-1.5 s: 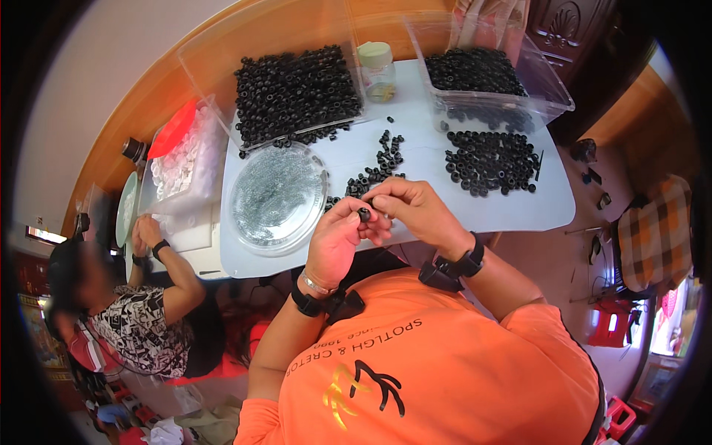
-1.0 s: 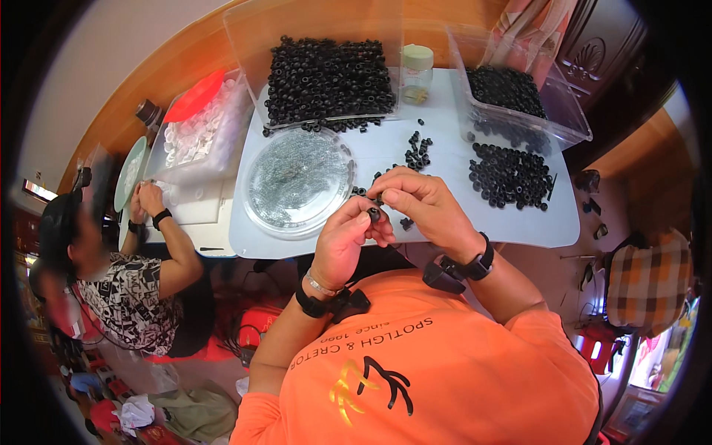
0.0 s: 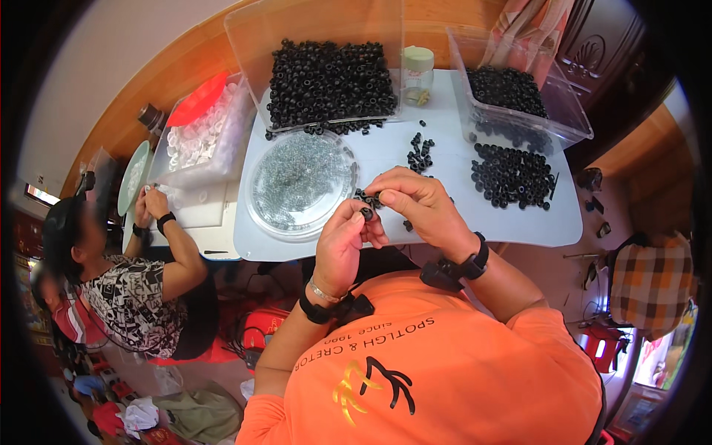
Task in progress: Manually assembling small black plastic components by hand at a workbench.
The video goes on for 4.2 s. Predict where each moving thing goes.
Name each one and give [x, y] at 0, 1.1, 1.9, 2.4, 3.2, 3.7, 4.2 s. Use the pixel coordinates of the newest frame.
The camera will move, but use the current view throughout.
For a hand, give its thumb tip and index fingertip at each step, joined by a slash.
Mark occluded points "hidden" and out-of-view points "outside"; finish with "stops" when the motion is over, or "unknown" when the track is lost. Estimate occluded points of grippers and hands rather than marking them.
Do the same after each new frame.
black plastic cap: [366, 212] [366, 211] [367, 212] [368, 218] [362, 219] [368, 218] [337, 160]
right hand: [385, 195]/[371, 193] [371, 217]/[363, 192] [371, 219]/[369, 201] [368, 226]/[368, 209] [368, 233]/[361, 207] [368, 227]/[364, 206] [340, 177]/[340, 153]

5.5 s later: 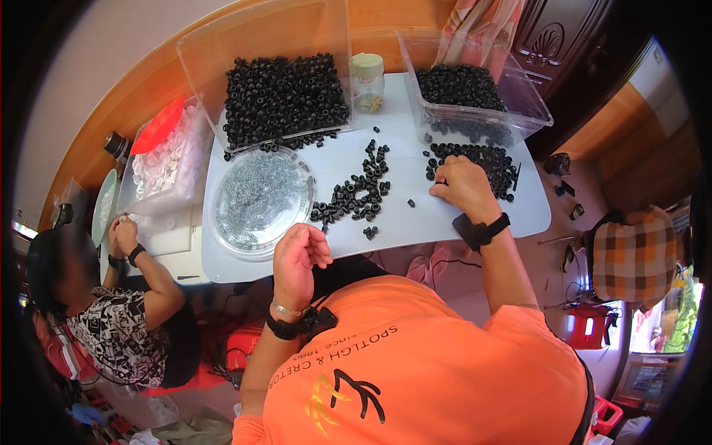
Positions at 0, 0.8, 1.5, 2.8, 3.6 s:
black plastic cap: hidden hidden [306, 239] [297, 246] [284, 239]
left hand: [300, 229]/[319, 239] [305, 235]/[325, 232] [297, 240]/[312, 238] [290, 247]/[302, 248] [275, 240]/[290, 239]
right hand: [438, 190]/[444, 184] [323, 245]/[306, 225] [311, 244]/[301, 234] [295, 201]/[292, 199] [275, 230]/[279, 232]

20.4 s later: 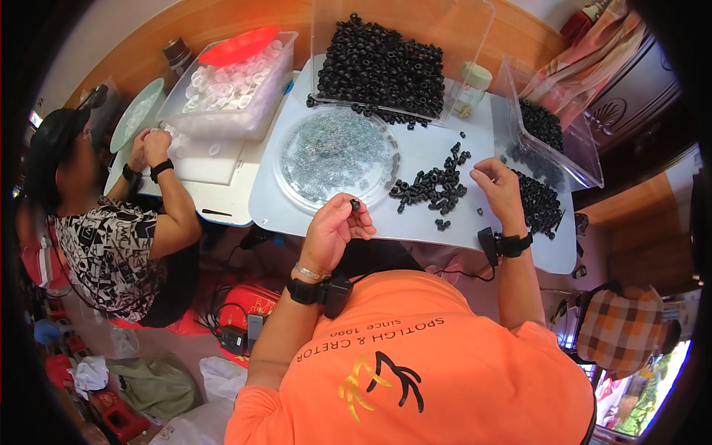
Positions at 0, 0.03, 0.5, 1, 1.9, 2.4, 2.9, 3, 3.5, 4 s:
small black plastic insert: hidden hidden [394, 193] [356, 190] [358, 194] [359, 196] [361, 194] [359, 196] [361, 195] hidden
right hand: [474, 174]/[476, 172] [473, 174]/[475, 171] [403, 199]/[394, 186] [363, 188]/[355, 184] [357, 194]/[355, 194] [366, 194]/[358, 192] [367, 189]/[361, 192] stops

